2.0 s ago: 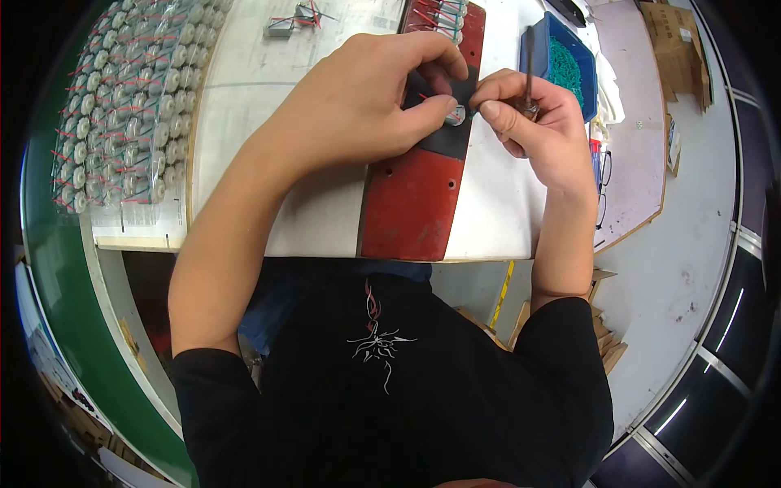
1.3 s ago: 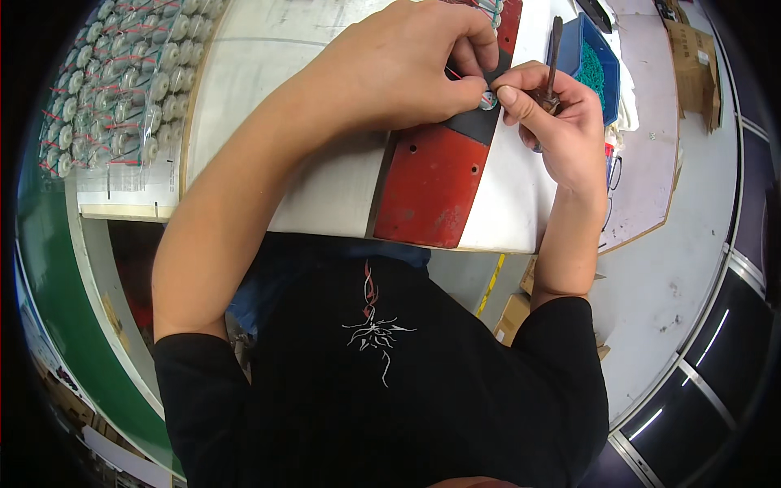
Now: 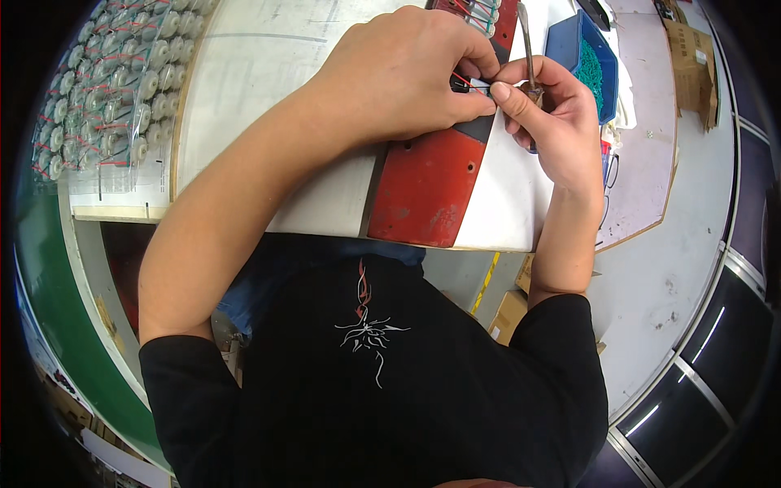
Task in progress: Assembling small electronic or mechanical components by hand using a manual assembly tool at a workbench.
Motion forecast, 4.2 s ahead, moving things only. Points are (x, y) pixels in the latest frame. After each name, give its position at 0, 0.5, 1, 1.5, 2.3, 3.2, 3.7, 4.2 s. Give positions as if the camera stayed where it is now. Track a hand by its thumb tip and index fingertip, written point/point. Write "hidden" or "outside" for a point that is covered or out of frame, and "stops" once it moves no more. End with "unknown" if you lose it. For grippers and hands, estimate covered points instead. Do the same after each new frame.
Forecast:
screwdriver with brown handle: (532, 81) (533, 78) (562, 83) (498, 84) (484, 85) outside (613, 82) (602, 63)
small silver motor with wires: (480, 87) (477, 86) (483, 92) (483, 91) (475, 87) outside stops
small silver motor with wires: hidden hidden hidden hidden hidden outside (464, 30) hidden
left hand: (491, 99)/(481, 69) (492, 98)/(477, 70) (494, 99)/(492, 84) (492, 94)/(485, 83) (474, 99)/(474, 75) outside (437, 25)/(448, 4) (474, 84)/(490, 58)
right hand: (489, 87)/(496, 80) (489, 88)/(493, 81) (549, 90)/(548, 98) (504, 83)/(517, 100) (497, 90)/(515, 112) (513, 5)/outside (587, 62)/(591, 59) (584, 62)/(586, 59)

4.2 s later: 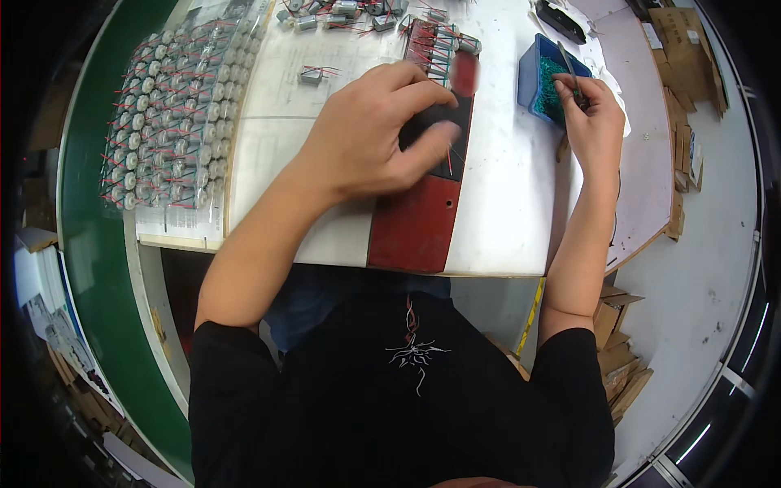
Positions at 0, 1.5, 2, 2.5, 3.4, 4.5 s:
screwdriver with brown handle: (575, 81) (518, 97) (514, 95) (490, 124) (492, 122) (497, 157)
small green rubber band: hidden (457, 106) (468, 102) (456, 146) stops
left hand: (441, 136)/(449, 111) (446, 128)/(443, 116) (439, 119)/(437, 107) (435, 153)/(441, 130) (440, 156)/(444, 127) (446, 159)/(456, 141)
right hand: (557, 85)/(561, 81) (465, 116)/(465, 104) (479, 100)/(473, 96) (459, 150)/(461, 143) (460, 149)/(465, 138) (499, 149)/(513, 159)

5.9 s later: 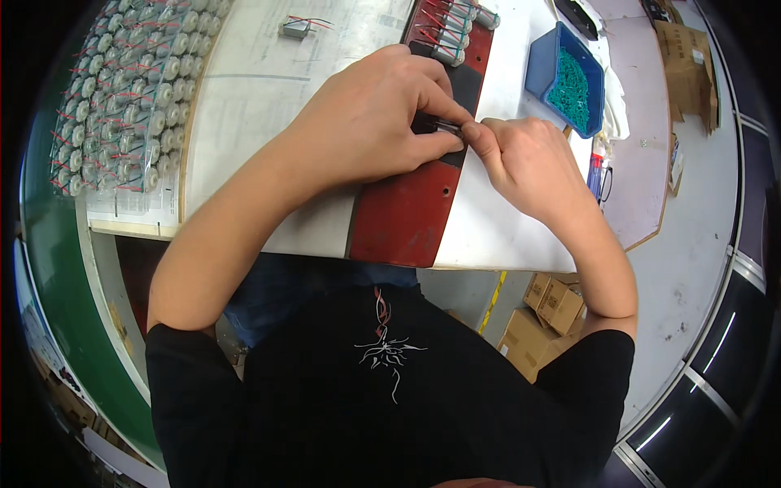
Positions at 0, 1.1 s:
screwdriver with brown handle: (456, 129) (533, 127)
small silver motor with wires: (447, 129) (469, 126)
left hand: (442, 140)/(462, 122) (458, 139)/(489, 77)
right hand: (470, 127)/(491, 153) (472, 150)/(478, 120)

